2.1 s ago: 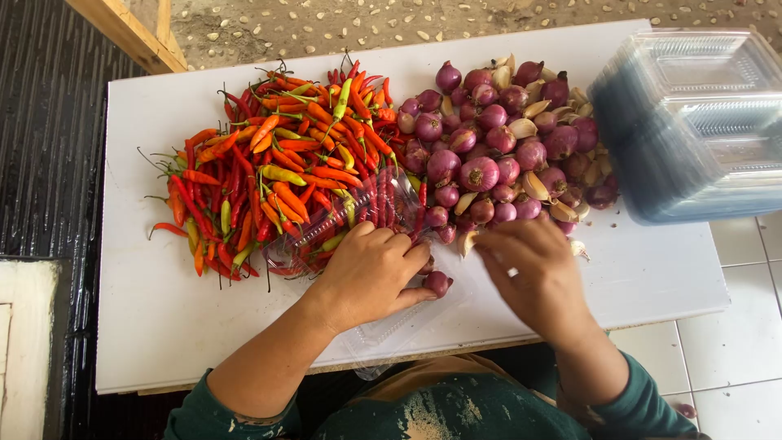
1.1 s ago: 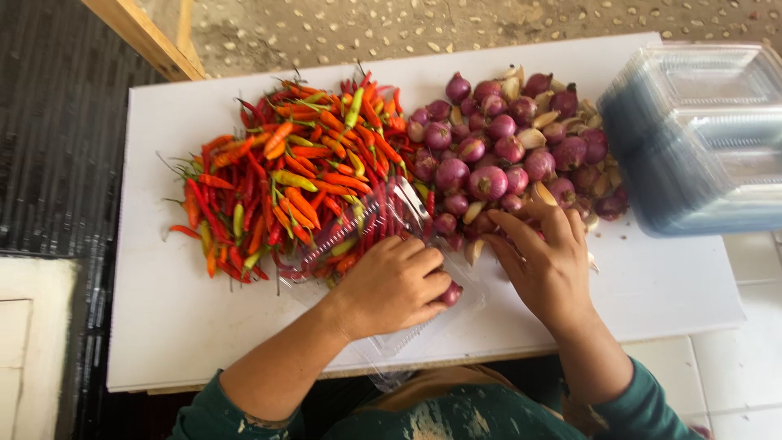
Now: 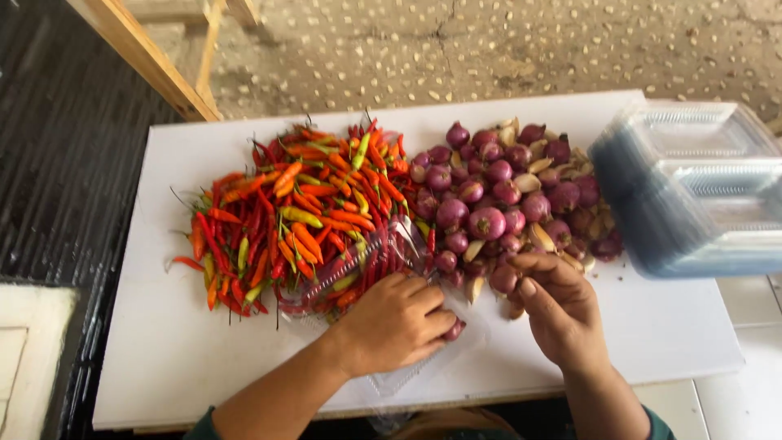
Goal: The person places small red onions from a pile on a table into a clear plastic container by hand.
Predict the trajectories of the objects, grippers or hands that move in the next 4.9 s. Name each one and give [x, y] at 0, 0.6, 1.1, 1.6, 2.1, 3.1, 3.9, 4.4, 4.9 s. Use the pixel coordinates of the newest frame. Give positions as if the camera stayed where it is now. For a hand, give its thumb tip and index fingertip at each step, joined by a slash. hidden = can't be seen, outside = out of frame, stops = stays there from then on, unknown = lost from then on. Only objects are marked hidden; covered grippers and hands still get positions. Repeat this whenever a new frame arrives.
round red onion: [452, 329] [442, 313] [434, 301] stops
plump red onion: [503, 279] hidden hidden hidden [457, 325] stops
small red onion: hidden hidden hidden hidden hidden [512, 285] [420, 321] hidden hidden
left hand: [450, 334]/[438, 325] [430, 342]/[437, 320] [426, 347]/[411, 317] [409, 330]/[417, 310] [426, 345]/[434, 315] [419, 336]/[431, 320] [408, 330]/[412, 311] [432, 339]/[419, 316] [427, 346]/[427, 327]
right hand: [526, 286]/[515, 261] [442, 365]/[427, 356] [431, 338]/[432, 339] [443, 338]/[429, 327] [481, 295]/[482, 286] [503, 292]/[514, 278] [437, 341]/[433, 333] [517, 253]/[513, 242] [494, 271]/[502, 261]

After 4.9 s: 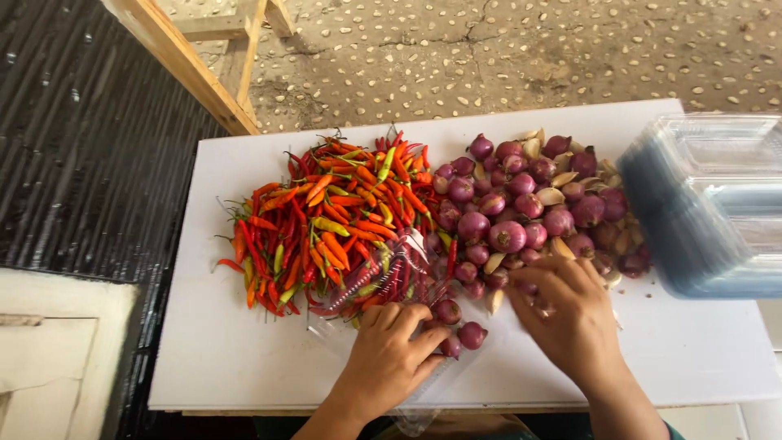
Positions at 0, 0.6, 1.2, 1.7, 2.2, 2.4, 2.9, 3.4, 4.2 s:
left hand: [441, 355]/[440, 337] [424, 345]/[432, 322] [442, 358]/[432, 329] [440, 355]/[434, 328] [440, 361]/[435, 329] [441, 359]/[434, 329] [442, 368]/[438, 333] [447, 373]/[439, 336] [444, 365]/[438, 334]
right hand: [506, 286]/[514, 276] [441, 349]/[449, 345] [476, 306]/[481, 298] [517, 279]/[535, 259] [506, 304]/[506, 299] [465, 361]/[453, 355] [465, 364]/[454, 358] [514, 306]/[493, 299] [479, 285]/[462, 267]

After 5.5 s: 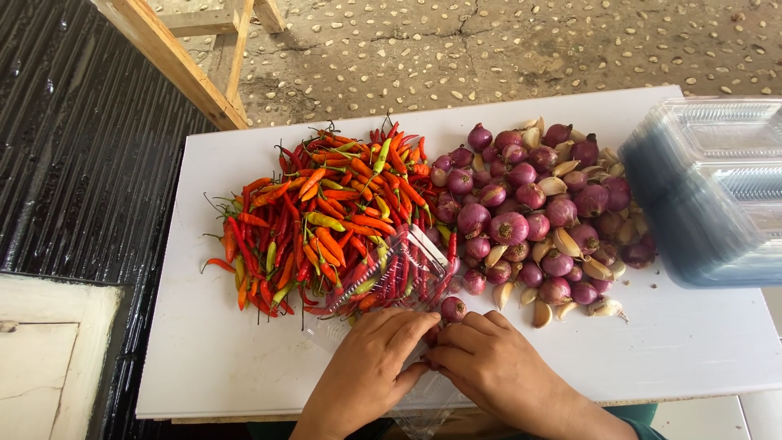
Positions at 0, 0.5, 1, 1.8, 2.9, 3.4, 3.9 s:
small red onion: hidden [440, 356] [440, 357] [440, 353] [438, 358] [421, 354] [426, 366]
small red onion: hidden [479, 246] [476, 256] [457, 325] [458, 325] [451, 336] [445, 347]
left hand: [422, 362]/[438, 316] [439, 361]/[438, 326] [438, 363]/[437, 331] [440, 359]/[435, 335] [440, 370]/[428, 349] [423, 375]/[401, 335] [430, 376]/[412, 360]
right hand: [431, 359]/[432, 356] [475, 266]/[493, 247] [474, 270]/[493, 250] [459, 338]/[449, 308] [457, 340]/[448, 306] [420, 364]/[420, 353] [448, 361]/[433, 343]

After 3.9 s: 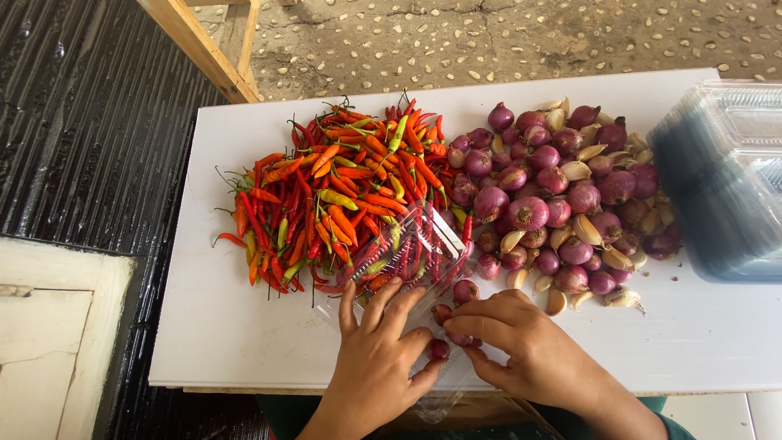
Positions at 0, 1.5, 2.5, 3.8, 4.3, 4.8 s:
small red onion: [437, 350] [429, 371] hidden [410, 336] stops
small red onion: [459, 332] [437, 336] [431, 328] [425, 317] stops
left hand: [442, 360]/[423, 343] [433, 380]/[416, 369] [407, 357]/[408, 346] [416, 343]/[404, 337] stops
right hand: [461, 346]/[447, 328] [436, 345]/[436, 331] [432, 332]/[431, 319] [435, 321]/[422, 316] [560, 247]/[560, 239] [519, 279]/[513, 272]

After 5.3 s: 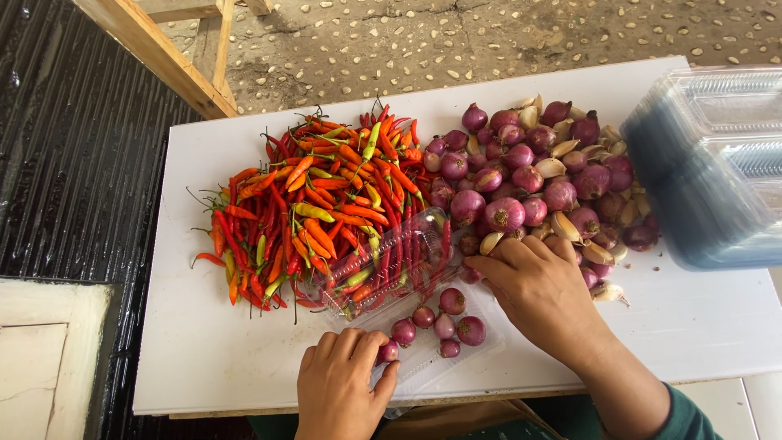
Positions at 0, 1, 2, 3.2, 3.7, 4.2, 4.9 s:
small red onion: [470, 271] [486, 284] [423, 351] stops
left hand: [392, 364]/[383, 352] [388, 360]/[381, 355] [406, 364]/[385, 336] [410, 358]/[391, 328] stops
right hand: [489, 269]/[471, 262] [496, 290]/[476, 273] [424, 368]/[410, 342] [563, 273]/[565, 267] [596, 264]/[608, 252] [608, 238]/[610, 218] [596, 269]/[623, 267]

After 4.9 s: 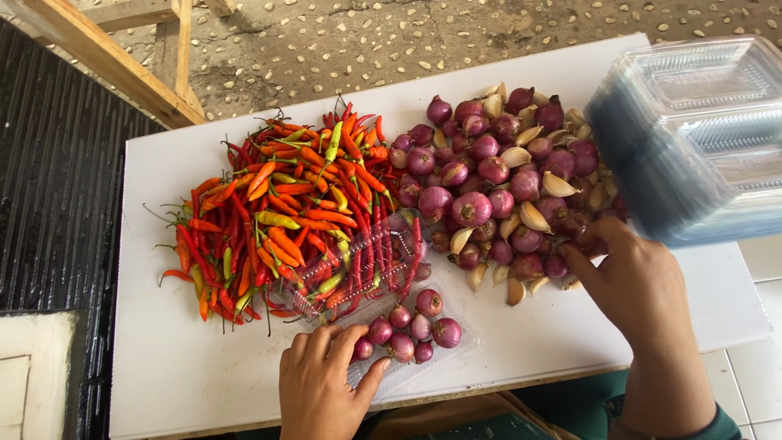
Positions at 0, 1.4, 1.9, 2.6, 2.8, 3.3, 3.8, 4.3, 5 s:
small red onion: [584, 244] hidden [362, 369] [362, 365] stops
small red onion: hidden hidden hidden hidden hidden [562, 250] [405, 360] [374, 354] [376, 351]
left hand: [386, 360]/[366, 330] [350, 387]/[347, 362] [360, 385]/[356, 354] [360, 382]/[359, 352] [361, 380]/[358, 351] [359, 378]/[358, 349] [358, 380]/[362, 353] [366, 374]/[357, 362] [371, 368]/[359, 355]
right hand: [567, 255]/[594, 251] [359, 373]/[363, 372] [383, 363]/[386, 355] [550, 256]/[560, 243] [547, 254]/[564, 243] [562, 258]/[580, 246] [406, 377]/[395, 365] [370, 363]/[377, 360] [554, 279]/[566, 267]

